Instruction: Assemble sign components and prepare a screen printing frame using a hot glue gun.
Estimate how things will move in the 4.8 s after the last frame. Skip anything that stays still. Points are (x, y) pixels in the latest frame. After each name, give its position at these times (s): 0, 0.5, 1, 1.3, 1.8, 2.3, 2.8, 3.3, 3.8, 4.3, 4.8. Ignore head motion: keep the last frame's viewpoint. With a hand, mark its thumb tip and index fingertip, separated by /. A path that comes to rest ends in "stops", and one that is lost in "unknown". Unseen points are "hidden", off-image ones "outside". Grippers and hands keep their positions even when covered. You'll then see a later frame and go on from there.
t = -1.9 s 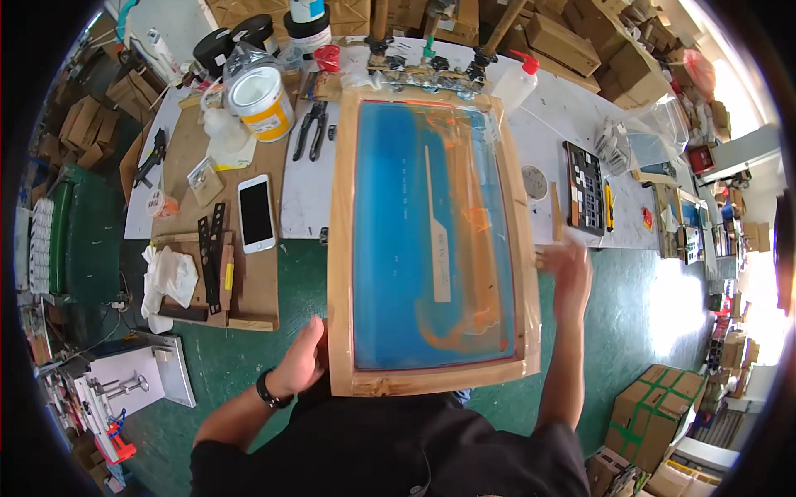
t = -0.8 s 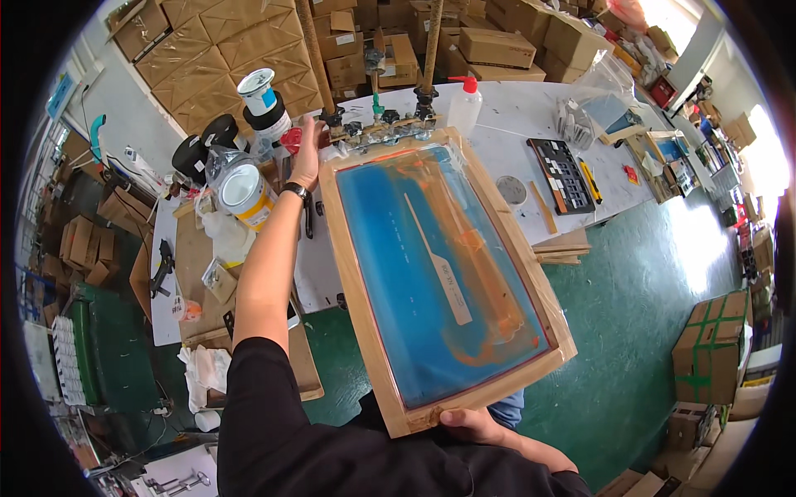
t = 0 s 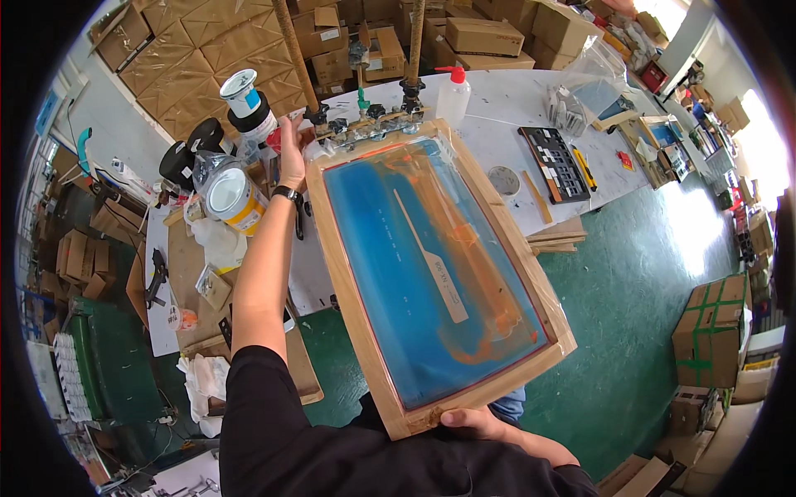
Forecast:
left hand: (281, 120)/(312, 120) (274, 125)/(291, 124) (369, 365)/(369, 356) (384, 378)/(396, 379) (387, 378)/(404, 372) (393, 386)/(406, 376) (387, 392)/(399, 381) (387, 392)/(399, 373) (388, 397)/(400, 386) (392, 394)/(403, 380) (369, 377)/(391, 364)
right hand: (444, 420)/(427, 382) (439, 416)/(421, 392) (542, 353)/(524, 349) (578, 309)/(576, 293) (428, 244)/(408, 229) (443, 170)/(431, 156) (440, 90)/(421, 101) (443, 87)/(419, 105) (440, 81)/(420, 100) (457, 83)/(441, 92) (546, 363)/(539, 353)

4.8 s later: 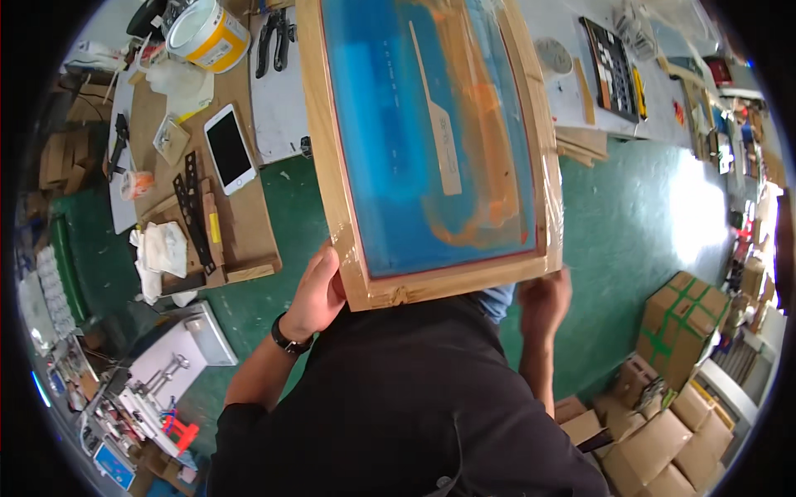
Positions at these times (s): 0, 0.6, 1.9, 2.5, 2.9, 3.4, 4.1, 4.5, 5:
wooden screen printing frame with blue mesh: (432, 124) (423, 117) stops
left hand: (334, 251)/(365, 235) (237, 3)/(276, 3) outside outside outside outside outside outside outside
right hand: (544, 281)/(541, 266) (415, 294)/(406, 254) (418, 297)/(406, 260) unknown

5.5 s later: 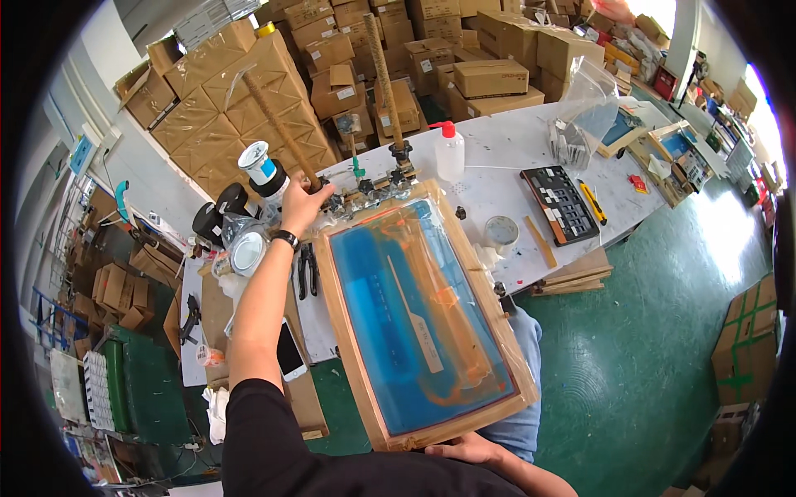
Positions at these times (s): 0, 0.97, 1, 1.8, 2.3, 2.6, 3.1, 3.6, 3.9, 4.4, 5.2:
left hand: (330, 188)/(312, 179) (369, 412)/(370, 398) (370, 415)/(378, 407) (380, 414)/(396, 420) (388, 413)/(404, 420) (389, 414)/(406, 419) (390, 417)/(405, 422) (382, 421)/(396, 413) stops
right hand: (430, 452)/(420, 434) (548, 359)/(544, 312) (550, 339)/(545, 298) (411, 141)/(415, 125) (415, 142)/(419, 129) (422, 143)/(423, 127) (411, 146)/(413, 128) (413, 146)/(423, 129) (403, 147)/(411, 135) (404, 151)/(411, 134) (407, 151)/(412, 142)

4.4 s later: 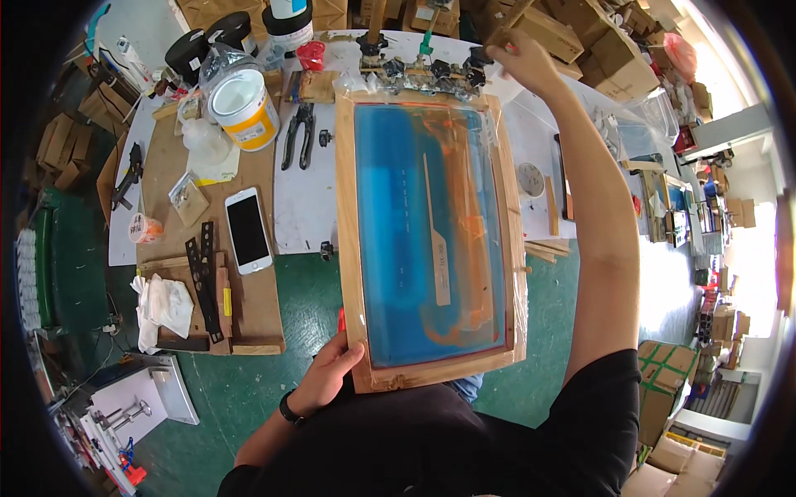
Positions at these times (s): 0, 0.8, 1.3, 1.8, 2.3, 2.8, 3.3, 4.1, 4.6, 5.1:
wooden screen printing frame with blue mesh: (430, 234) (431, 231) (428, 228) (424, 228) (428, 235) (419, 238) (419, 237) (420, 255) stops
left hand: (359, 348)/(370, 337) (362, 345)/(374, 337) (365, 347)/(377, 330) (368, 343)/(379, 340) (350, 342)/(367, 339) (305, 269)/(308, 261) (327, 209)/(331, 173) (344, 222)/(363, 169) (339, 226)/(349, 176) (342, 230)/(358, 175)
right hand: (485, 55)/(492, 43) (484, 57)/(487, 51) (470, 50)/(495, 65) (479, 60)/(494, 65) (560, 139)/(560, 123) (497, 351)/(496, 345) (413, 341)/(404, 321) (424, 317)/(396, 308) (432, 321)/(403, 311) (431, 318)/(402, 308)

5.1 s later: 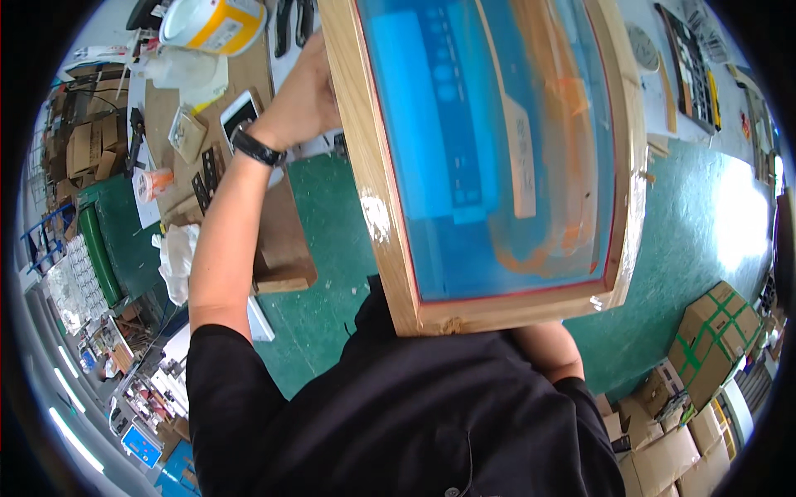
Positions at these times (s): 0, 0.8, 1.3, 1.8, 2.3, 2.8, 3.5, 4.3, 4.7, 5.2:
wooden screen printing frame with blue mesh: (495, 139) (491, 134) (492, 134) (491, 129) (491, 126) (491, 125) (491, 116) (494, 125) (492, 121) (485, 113)
right hand: (511, 221)/(475, 208) (468, 232)/(473, 233) (467, 232)/(474, 235) (468, 225)/(475, 229) (469, 222)/(472, 227) (473, 218)/(457, 217) (479, 179)/(433, 160) (478, 171)/(426, 152) (518, 197)/(456, 181) (515, 276)/(527, 260)

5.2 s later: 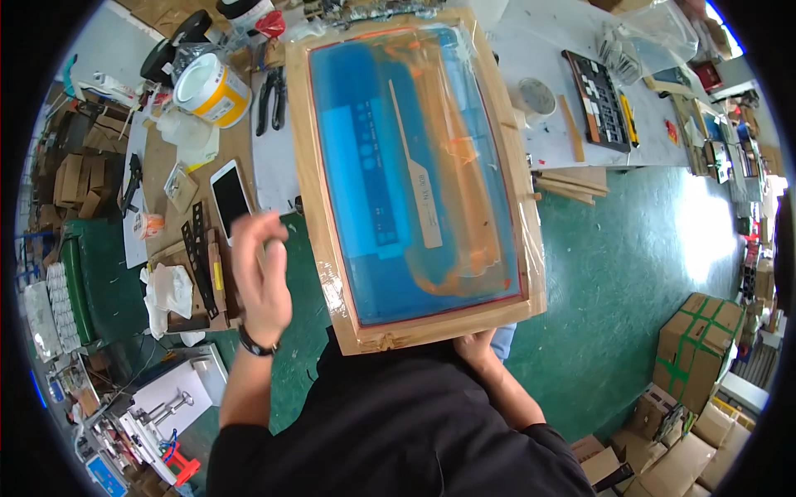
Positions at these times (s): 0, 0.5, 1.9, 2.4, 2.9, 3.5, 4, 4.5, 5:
wooden screen printing frame with blue mesh: (414, 180) (438, 154) outside hidden hidden (424, 166) (411, 157) stops
left hand: (286, 243)/(284, 210) (249, 376)/(252, 292) (134, 256)/(71, 194) (109, 267)/(105, 257) (155, 388)/(143, 378) (151, 349)/(136, 334) (120, 312)/(114, 293) (136, 380)/(139, 378) (90, 308)/(89, 302)
right hand: (452, 315)/(460, 298) (481, 342)/(490, 331) unknown

